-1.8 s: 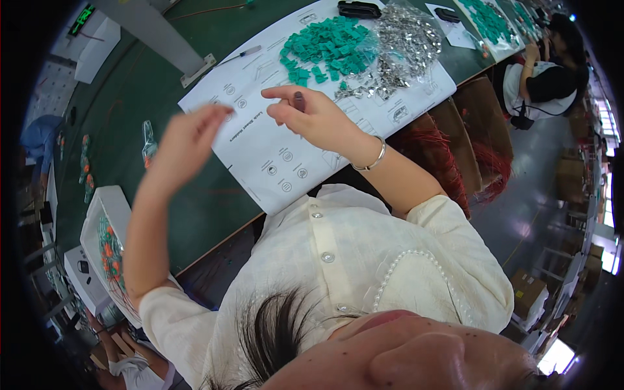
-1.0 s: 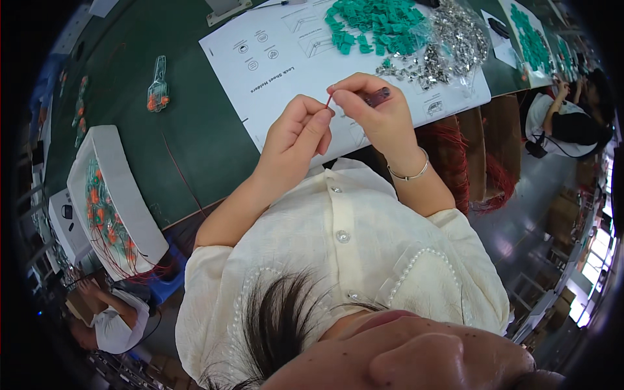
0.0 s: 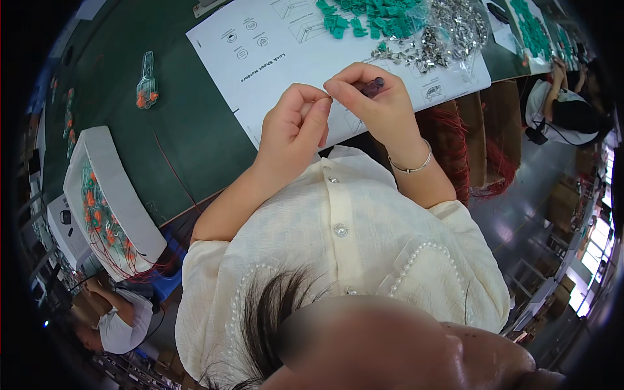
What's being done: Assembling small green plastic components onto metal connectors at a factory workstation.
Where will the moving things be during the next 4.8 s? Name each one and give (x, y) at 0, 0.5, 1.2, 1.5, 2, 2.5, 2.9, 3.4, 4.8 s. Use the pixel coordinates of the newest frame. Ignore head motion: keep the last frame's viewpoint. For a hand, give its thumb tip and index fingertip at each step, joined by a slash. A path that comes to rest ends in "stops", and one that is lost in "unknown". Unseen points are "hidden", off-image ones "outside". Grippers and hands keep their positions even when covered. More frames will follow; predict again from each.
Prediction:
small screwdriver with purple handle: (371, 88) (366, 40) (352, 90) (359, 96) (374, 91) (400, 81) (366, 97) (384, 69) (359, 115)
thin red wire: (328, 96) (313, 81) (310, 79) (322, 94) hidden hidden hidden hidden (246, 166)
small metal connector: hidden hidden hidden hidden hidden hidden hidden (372, 52) (330, 104)
left hand: (323, 102)/(329, 102) (311, 86)/(314, 89) (308, 86)/(312, 85) (317, 94)/(320, 96) (326, 99)/(329, 101) (319, 98)/(323, 101) (319, 99)/(321, 102) (320, 97)/(322, 100) (326, 110)/(324, 107)
right hand: (330, 90)/(326, 86) (342, 39)/(349, 33) (324, 89)/(330, 79) (331, 94)/(334, 94) (353, 92)/(355, 86) (391, 73)/(388, 61) (355, 92)/(352, 82) (373, 62)/(376, 55) (336, 106)/(343, 103)

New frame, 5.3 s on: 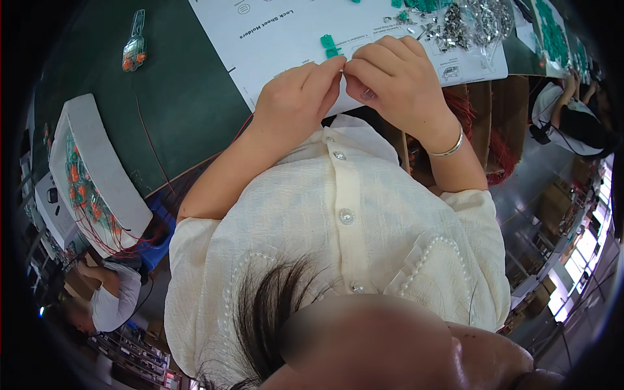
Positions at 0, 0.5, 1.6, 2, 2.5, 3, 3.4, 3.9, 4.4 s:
small screwdriver with purple handle: (369, 94) (369, 93) (361, 59) (361, 58) (389, 89) (359, 108) (362, 107) (391, 74) (387, 71)
green plastic component: (330, 47) (331, 47) (331, 48) (332, 49) (333, 58) stops
small metal connector: (343, 68) (338, 73) (338, 51) (340, 51) (341, 61) (340, 64) (340, 65) hidden hidden
left hand: (335, 80)/(340, 67) (321, 85)/(328, 76) (330, 65)/(328, 60) (330, 67)/(328, 61) stops
right hand: (357, 79)/(363, 77) (355, 82)/(359, 80) (348, 59)/(351, 56) (351, 59)/(356, 56) (375, 87)/(374, 76) (348, 98)/(351, 94) (351, 98)/(353, 95) (395, 58)/(376, 72) (383, 49)/(366, 67)

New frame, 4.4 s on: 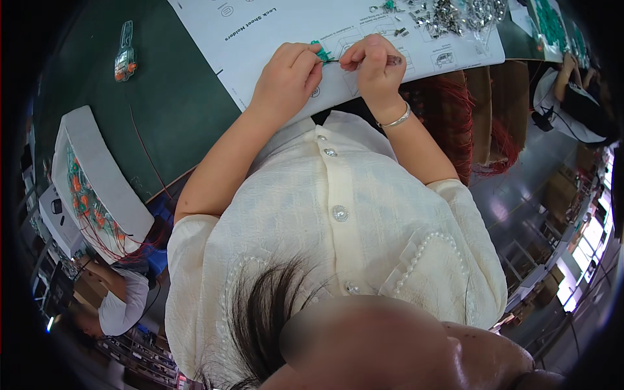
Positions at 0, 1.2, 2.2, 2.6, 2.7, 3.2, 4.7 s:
small screwdriver with purple handle: (375, 61) (390, 49) (379, 55) (359, 69) (358, 70) (355, 76) (347, 86)
small metal connector: hidden (373, 36) (361, 35) (334, 55) stops
right hand: (369, 39)/(354, 59) (373, 45)/(379, 36) (358, 45)/(363, 40) (339, 63)/(344, 56) (338, 63)/(344, 56) (335, 66)/(344, 65) (333, 69)/(339, 70)

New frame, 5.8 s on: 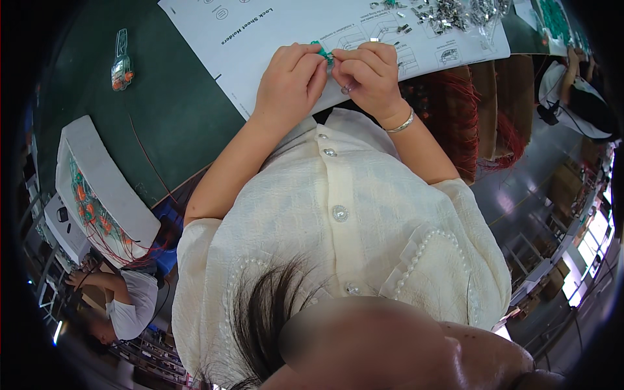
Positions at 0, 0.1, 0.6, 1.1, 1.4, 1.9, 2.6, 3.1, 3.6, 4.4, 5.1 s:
small screwdriver with purple handle: (348, 88) (348, 88) (344, 85) (346, 82) (345, 79) (346, 73) (350, 70) (347, 72) (359, 60) (353, 48) (351, 54)
green plastic component: (323, 52) (322, 51) (320, 50) (315, 44) (313, 43) (313, 42) (315, 44) (318, 48) (320, 47) (323, 56) (325, 57)
right hand: (335, 69)/(342, 70) (335, 69)/(341, 70) (329, 69)/(337, 72) (328, 69)/(336, 70) (328, 68)/(337, 69) (326, 68)/(335, 66) (331, 67)/(340, 65) (337, 66)/(342, 64) (338, 64)/(340, 57) (338, 58)/(336, 50) (344, 58)/(338, 52)

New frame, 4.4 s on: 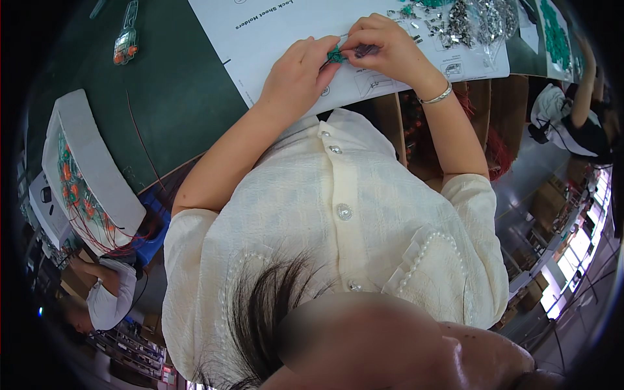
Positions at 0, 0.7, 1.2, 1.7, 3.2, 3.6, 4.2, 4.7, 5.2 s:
small screwdriver with purple handle: (365, 51) (362, 56) (372, 53) (361, 101) (385, 56) (385, 49) (370, 41) (382, 62) (382, 51)
left hand: (335, 65)/(336, 42) (334, 65)/(335, 46) (335, 66)/(338, 49) (330, 66)/(334, 54) (329, 67)/(331, 58) (329, 68)/(330, 59) (330, 69)/(331, 60) (327, 67)/(326, 61) (329, 68)/(326, 63)
right hand: (349, 58)/(348, 51) (354, 60)/(350, 53) (355, 55)/(350, 43) (348, 85)/(351, 75) (396, 36)/(370, 57) (395, 24)/(371, 49) (340, 31)/(350, 49) (369, 39)/(356, 60) (373, 26)/(362, 50)

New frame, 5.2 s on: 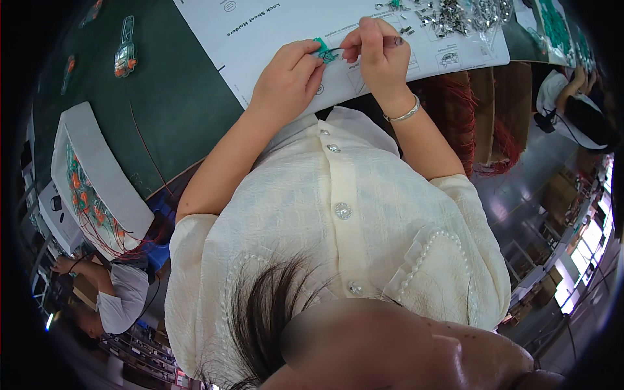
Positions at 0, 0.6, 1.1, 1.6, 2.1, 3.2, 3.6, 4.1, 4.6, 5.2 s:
small screwdriver with purple handle: (371, 45) (343, 26) (368, 84) (371, 88) (362, 96) (398, 56) (383, 48) (375, 51) (390, 49) hidden
green plastic component: (325, 52) (322, 51) (325, 50) (323, 51) (323, 51) (329, 52) (329, 53) (119, 52) hidden hidden
clear plastic housing with orange parts: (125, 53) (125, 53) (125, 53) (125, 53) (125, 53) (125, 53) (125, 53) (129, 39) (62, 64) (85, 26)
left hand: (321, 67)/(318, 61) (320, 68)/(319, 62) (319, 68)/(319, 59) (306, 85)/(315, 65) (303, 83)/(318, 60) (324, 81)/(326, 58) (319, 71)/(325, 58) (144, 38)/(124, 38) unknown
right hand: (359, 21)/(351, 46) (318, 16)/(329, 29) (346, 65)/(344, 68) (350, 74)/(349, 76) (343, 83)/(348, 83) (399, 43)/(386, 51) (386, 35)/(372, 43) (383, 40)/(367, 47) (414, 39)/(397, 51) (421, 102)/(421, 98)

